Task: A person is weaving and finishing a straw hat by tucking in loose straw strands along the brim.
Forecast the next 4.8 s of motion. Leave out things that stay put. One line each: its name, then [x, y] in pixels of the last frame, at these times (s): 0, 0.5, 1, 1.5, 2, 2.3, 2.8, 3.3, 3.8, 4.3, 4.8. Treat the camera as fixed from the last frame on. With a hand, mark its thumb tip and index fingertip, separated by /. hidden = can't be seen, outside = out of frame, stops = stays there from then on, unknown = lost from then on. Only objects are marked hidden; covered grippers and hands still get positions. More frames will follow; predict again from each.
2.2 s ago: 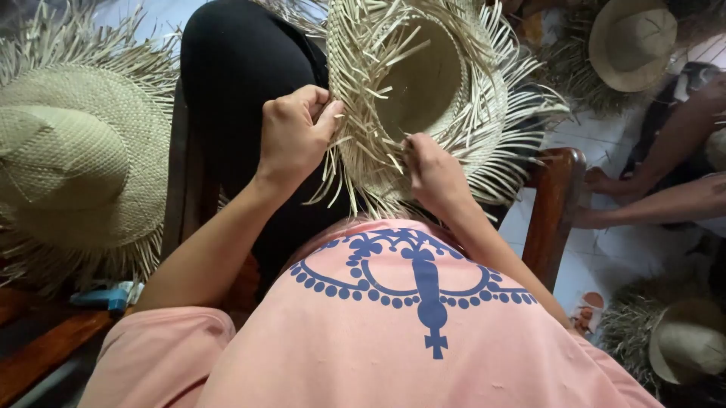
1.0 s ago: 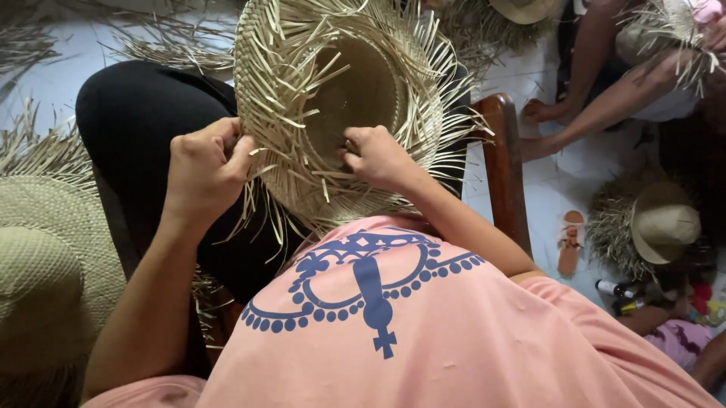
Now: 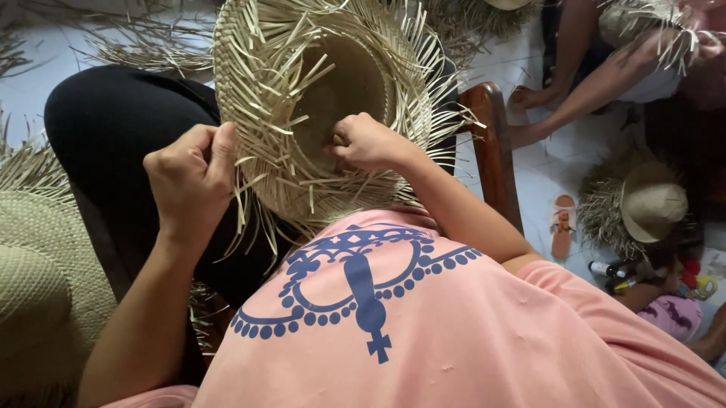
fringed straw hat: [326, 102] [331, 107] [324, 99] [334, 102] [353, 82] [356, 80] [350, 113] [352, 98] [319, 106] [329, 106] [321, 110]
small metal weaving tool with wooden handle: [338, 139] [342, 150] [325, 146] [292, 144] [247, 141] [242, 139] hidden hidden hidden [291, 139] [269, 167]
left hand: [223, 128]/[236, 142] [239, 131]/[238, 142] [253, 149]/[243, 139] [244, 99]/[252, 97] [272, 135]/[256, 121] [264, 133]/[258, 130] [261, 129]/[259, 136] [256, 132]/[261, 134] [217, 151]/[248, 129] [250, 131]/[240, 153] [242, 137]/[244, 145]
right hand: [331, 150]/[343, 153] [336, 165]/[346, 164] [313, 166]/[307, 159] [338, 181]/[350, 181] [268, 109]/[243, 121] [264, 106]/[274, 120] [261, 71]/[264, 92] [271, 39]/[288, 31] [304, 118]/[316, 75] [262, 147]/[267, 135] [286, 195]/[266, 149]

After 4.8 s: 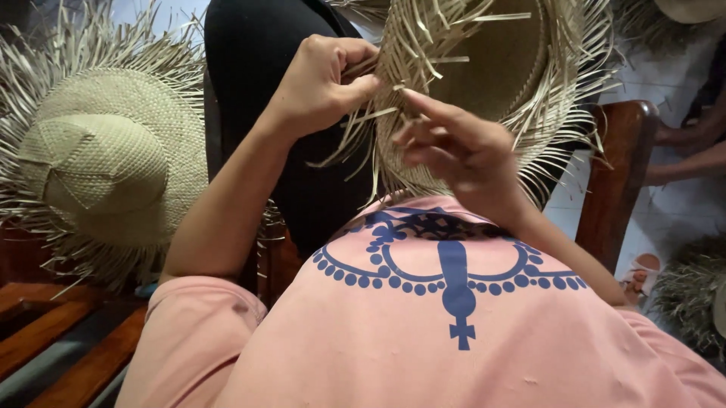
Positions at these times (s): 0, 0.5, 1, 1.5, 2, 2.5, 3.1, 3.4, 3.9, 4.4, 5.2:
small metal weaving tool with wooden handle: [406, 119] [407, 104] [407, 100] [400, 95] [403, 93] [404, 93] [398, 89] [399, 88] [398, 90] stops
left hand: [381, 79]/[381, 88] [381, 75]/[374, 90] [387, 74]/[384, 83] [386, 74]/[374, 85] [386, 72]/[377, 83] [384, 75]/[382, 81] [387, 74]/[379, 82] [386, 71]/[368, 85] [379, 63]/[380, 79] stops
right hand: [408, 154]/[415, 99] [418, 131]/[417, 102] [419, 129]/[413, 98] [415, 125]/[410, 97] [417, 122]/[413, 96] [419, 126]/[412, 100] [410, 114]/[406, 88] stops

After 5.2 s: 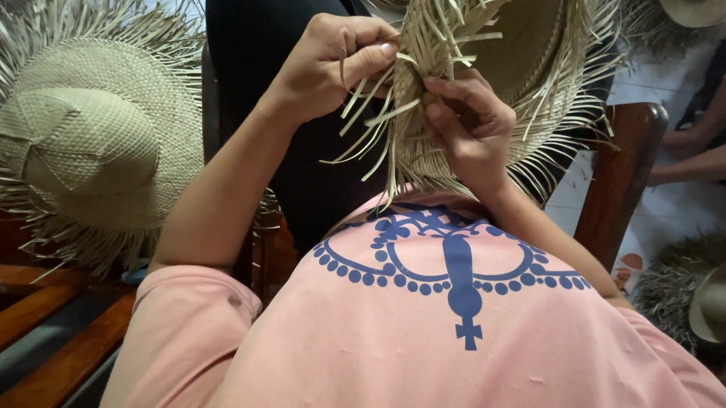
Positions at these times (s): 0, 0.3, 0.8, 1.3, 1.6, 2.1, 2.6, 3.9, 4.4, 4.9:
fringed straw hat: [493, 66] [492, 67] [493, 64] [502, 62] [510, 62] [503, 62] [502, 66] [495, 70] [492, 67] [500, 71]
small metal weaving tool with wooden handle: [421, 82] [419, 80] [424, 84] [425, 67] [427, 72] [422, 80] [425, 79] [421, 86] [417, 81] [423, 80]
left hand: [399, 50]/[402, 64] [401, 53]/[403, 62] [403, 54]/[400, 66] [397, 54]/[379, 69] [398, 51]/[413, 61] [394, 47]/[392, 45] [400, 54]/[395, 40] [394, 38]/[406, 39] [395, 49]/[367, 102] [413, 60]/[418, 65]
right hand: [430, 106]/[429, 90] [428, 101]/[430, 80] [430, 96]/[439, 92] [427, 81]/[444, 77] [428, 90]/[438, 83] [426, 96]/[435, 89] [426, 95]/[440, 93] [416, 101]/[430, 89] [412, 92]/[426, 82] [433, 100]/[422, 82]

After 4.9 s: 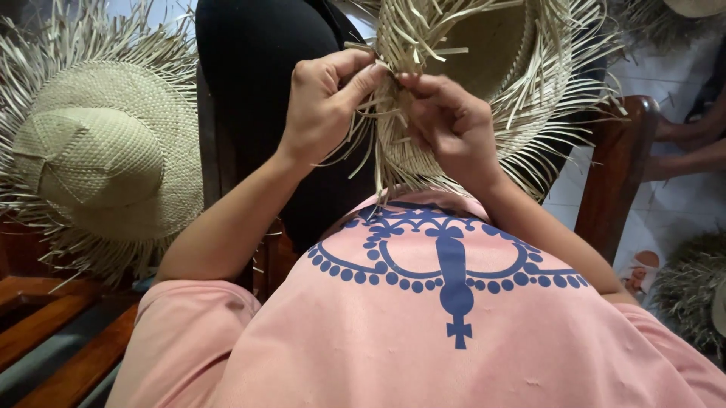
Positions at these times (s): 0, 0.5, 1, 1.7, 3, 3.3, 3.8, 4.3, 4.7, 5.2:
fringed straw hat: [471, 74] [468, 69] [468, 71] [468, 72] [459, 73] [451, 74] [454, 71] [455, 73] [456, 71] [452, 68]
small metal weaving tool with wooden handle: [399, 86] [411, 112] [414, 122] hidden hidden hidden [393, 95] [392, 94] [390, 93] [389, 86]
left hand: [386, 67]/[393, 71] [381, 59]/[391, 45] [376, 55]/[385, 36] [382, 70]/[382, 60] [366, 84]/[366, 83] [361, 92]/[361, 92] [367, 80]/[367, 81] [368, 72]/[361, 88] [367, 71]/[368, 79] [365, 71]/[370, 75]
right hand: [410, 104]/[399, 88] [434, 151]/[413, 102] [443, 163]/[414, 112] [445, 111]/[441, 91] [432, 73]/[442, 68] [483, 67]/[494, 32] [416, 125]/[410, 99] [418, 127]/[412, 96] [409, 131]/[407, 94] [408, 124]/[402, 85]

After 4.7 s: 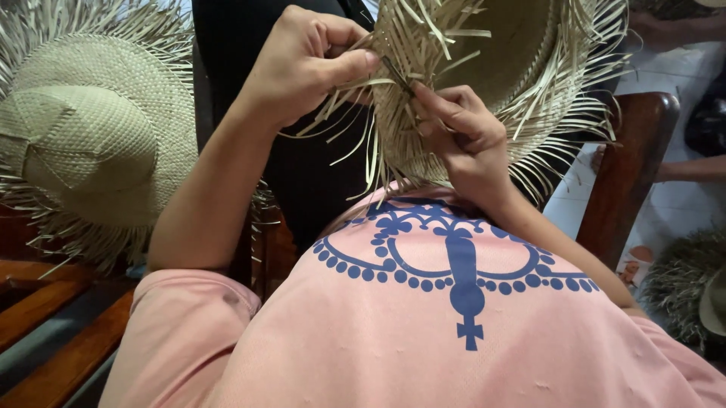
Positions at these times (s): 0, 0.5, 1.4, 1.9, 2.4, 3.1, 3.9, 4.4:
small metal weaving tool with wooden handle: [404, 84] [403, 77] [404, 85] [404, 89] [402, 83] [401, 79] [398, 78] [397, 66]
left hand: [382, 60]/[382, 68] [380, 60]/[385, 64] [380, 65]/[383, 65] [381, 68]/[384, 68] [379, 65]/[377, 70] [379, 38]/[375, 49] [383, 59]/[367, 58] [383, 67]/[370, 69]
right hand: [422, 125]/[424, 86] [422, 117]/[418, 76] [424, 126]/[421, 90] [421, 130]/[421, 94] [416, 125]/[417, 88] [416, 111]/[415, 79] [414, 108]/[413, 75] [405, 95]/[413, 60]

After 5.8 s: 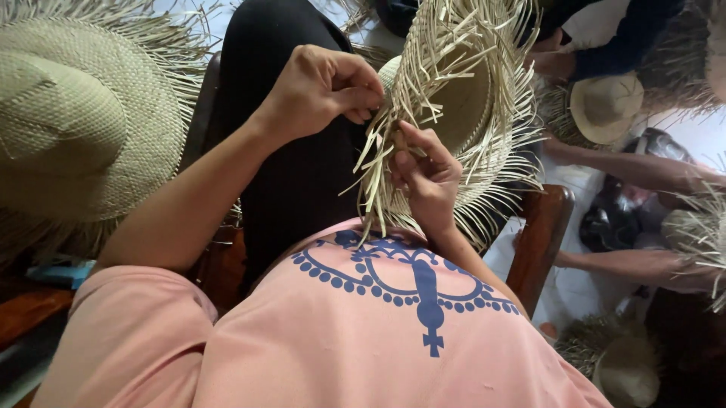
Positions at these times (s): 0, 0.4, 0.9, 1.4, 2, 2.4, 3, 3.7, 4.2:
fringed straw hat: [454, 108] [449, 112] [446, 112] [443, 112] [452, 114] [449, 113] [443, 113] [452, 131] [451, 128]
small metal weaving tool with wooden handle: [398, 136] [393, 136] [389, 134] [390, 133] [394, 136] [400, 150] [468, 159] [436, 159] [443, 147]
left hand: [385, 98]/[382, 98] [383, 96]/[383, 100] [362, 86]/[371, 91] [389, 97]/[338, 134] [385, 109]/[388, 115] [384, 103]/[391, 90] [378, 99]/[384, 101] [380, 86]/[375, 111] [381, 99]/[378, 110]
right hand: [397, 153]/[403, 127] [392, 155]/[399, 128] [390, 155]/[396, 126] [389, 154]/[400, 125] [401, 170]/[397, 130] [411, 194]/[405, 146] [430, 157]/[439, 141] [427, 171]/[436, 183] [422, 146]/[420, 158]

